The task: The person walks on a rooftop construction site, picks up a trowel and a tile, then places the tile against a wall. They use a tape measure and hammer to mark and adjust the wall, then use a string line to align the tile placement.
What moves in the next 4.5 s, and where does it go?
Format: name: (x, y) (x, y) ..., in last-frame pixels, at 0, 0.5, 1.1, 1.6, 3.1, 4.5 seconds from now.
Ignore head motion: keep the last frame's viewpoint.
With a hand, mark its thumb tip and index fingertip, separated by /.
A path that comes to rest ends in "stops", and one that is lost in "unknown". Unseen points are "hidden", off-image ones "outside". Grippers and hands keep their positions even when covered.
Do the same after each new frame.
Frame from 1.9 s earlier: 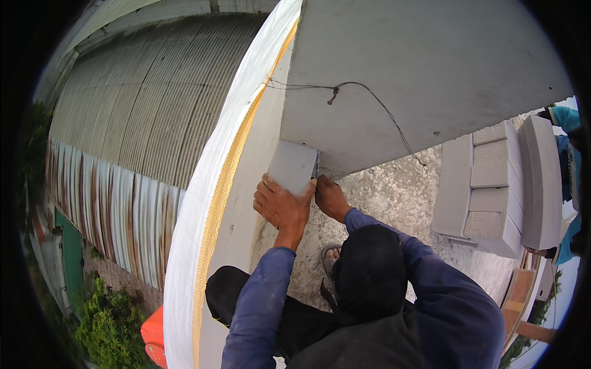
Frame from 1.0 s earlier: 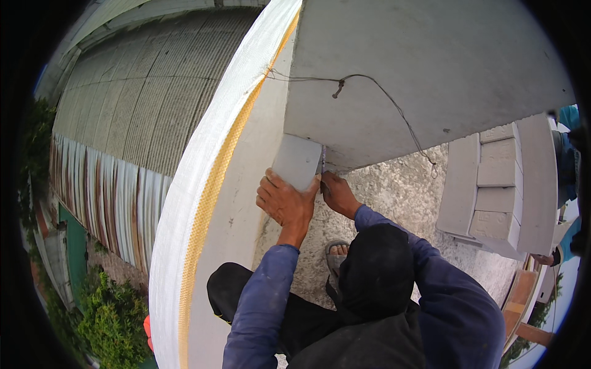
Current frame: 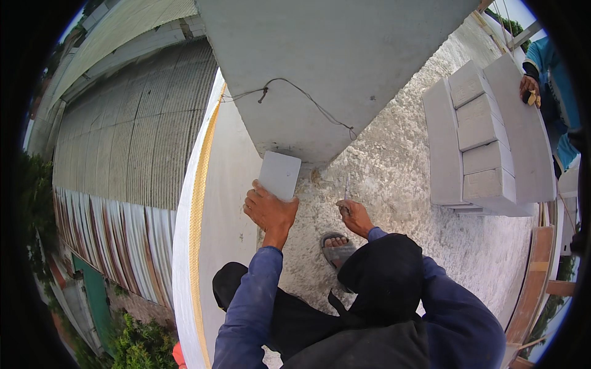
small gray concrete block: (279, 176) (360, 214) (403, 232) (451, 274) stops
blue pen: (346, 191) (370, 191) (429, 222) hidden (428, 323) outside
left hand: (292, 199)/(256, 182) (349, 231)/(354, 193) (381, 235)/(394, 210) (309, 118)/(325, 100) (268, 355)/(261, 352) (522, 322)/(514, 317)
right hand: (342, 210)/(337, 203) (371, 237)/(374, 195) (411, 253)/(428, 227) (441, 285)/(462, 279) (424, 337)/(418, 333) outside

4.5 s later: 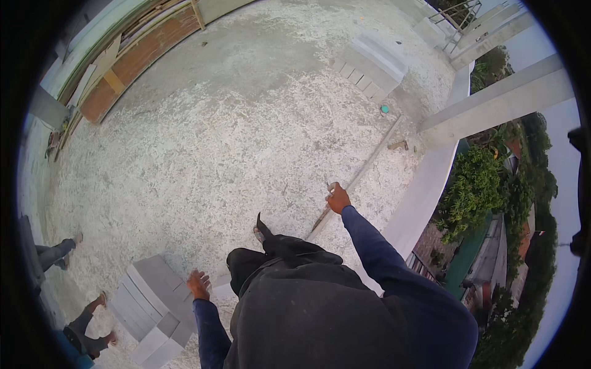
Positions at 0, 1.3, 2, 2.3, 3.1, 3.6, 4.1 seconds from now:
blue pen: (328, 185) hidden (399, 129) (392, 148) (399, 150) (399, 146) hidden
wooden-handled hatchet hammer: (398, 145) (398, 145) (398, 145) (398, 145) (399, 147) (398, 142) (358, 142)
left hand: (196, 270)/(199, 270) (317, 84)/(314, 86) (373, 93)/(369, 93) (379, 110)/(376, 110) (382, 107)/(382, 109) (381, 114)/(378, 107) (385, 114)/(384, 113)
right hand: (327, 198)/(328, 190) (347, 187)/(345, 195) (399, 128)/(397, 132) (391, 145)/(390, 150) (396, 145)/(394, 149) (395, 141)/(393, 143) (355, 135)/(351, 140)

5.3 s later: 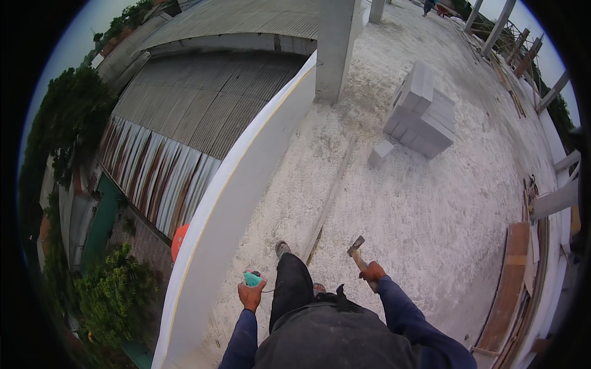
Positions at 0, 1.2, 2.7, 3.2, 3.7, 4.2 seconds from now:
teal and pink tape measure: (252, 279) (301, 110) (328, 104) (331, 105) (331, 106) (328, 102)
wooden-handled hatchet hammer: (362, 263) (370, 136) (347, 123) stops
left hand: (263, 282)/(255, 286) (309, 111)/(297, 113) (329, 105)/(330, 108) (331, 104)/(334, 108) (330, 102)/(333, 105) (329, 105)/(328, 104)
right hand: (361, 276)/(367, 275) (367, 141)/(376, 145) (336, 127)/(340, 128) (335, 109)/(333, 110) (342, 106)/(340, 107) (331, 103)/(331, 104)

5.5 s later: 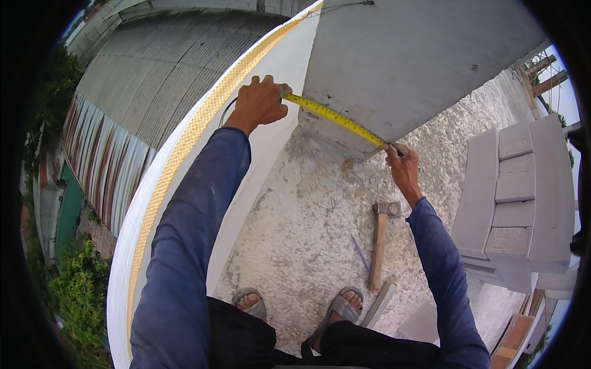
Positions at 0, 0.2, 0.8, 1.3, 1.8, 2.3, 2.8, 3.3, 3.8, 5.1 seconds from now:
teal and pink tape measure: (275, 94) (276, 94) (282, 147) (312, 242) (308, 247) stops
wooden-handled hatchet hammer: (380, 243) (380, 243) (380, 243) (380, 243) (380, 243) (379, 242) (391, 239) (364, 195) (354, 175) (352, 170)
small metal nail: hidden hidden hidden hidden (368, 192) (334, 116) stops
left hand: (275, 104)/(285, 91) (276, 104)/(287, 91) (283, 158)/(288, 143) (314, 252)/(315, 216) (368, 189)/(366, 195) (335, 119)/(332, 120) (336, 117)/(330, 114) (338, 120)/(331, 115) (337, 118)/(331, 117) (332, 121)/(332, 120)
right hand: (387, 146)/(386, 150) (388, 145)/(389, 151) (391, 170)/(387, 176) (396, 198)/(394, 192) (365, 191)/(372, 185) (376, 232)/(390, 227) (382, 232)/(386, 228) (363, 204)/(367, 185) (348, 186)/(353, 160) (354, 176)/(355, 156)

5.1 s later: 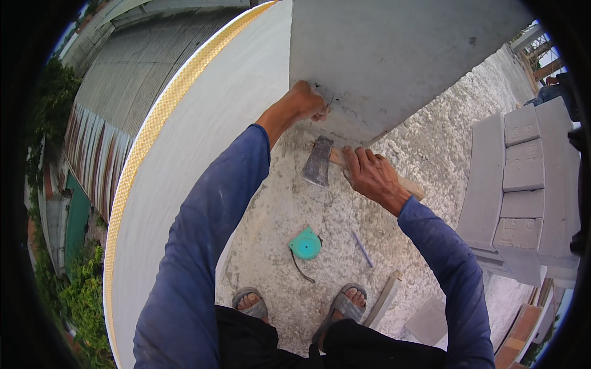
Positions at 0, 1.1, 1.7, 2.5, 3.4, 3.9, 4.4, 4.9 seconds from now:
wooden-handled hatchet hammer: (346, 162) (336, 159) (335, 150) (338, 147) (365, 177) (345, 139) (360, 176) (399, 210)
left hand: (323, 112)/(323, 110) (326, 108)/(325, 108) (330, 106)/(327, 107) (329, 105)/(330, 108) (330, 102)/(330, 108) (328, 103)/(329, 105) (312, 108)/(311, 115) (308, 195)/(300, 193)
right hand: (350, 169)/(350, 148) (346, 163)/(340, 144) (345, 150)/(343, 133) (350, 143)/(350, 130) (368, 185)/(373, 172) (354, 147)/(355, 130) (362, 186)/(368, 173) (390, 210)/(399, 207)

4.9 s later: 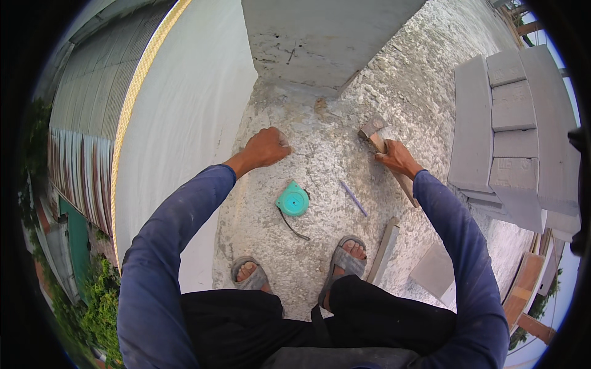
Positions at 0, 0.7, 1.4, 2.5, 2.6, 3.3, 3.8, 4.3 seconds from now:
blue pen: (353, 198) (353, 198) (347, 190) (393, 220) (393, 220) (393, 220) hidden hidden
left hand: (288, 150)/(280, 150) (288, 160)/(278, 156) (302, 158)/(294, 152) outside outside outside outside outside
right hand: (376, 156)/(386, 152) (367, 207)/(374, 204) (346, 200)/(354, 193) (488, 318)/(482, 315) (493, 319)/(487, 316) outside outside outside

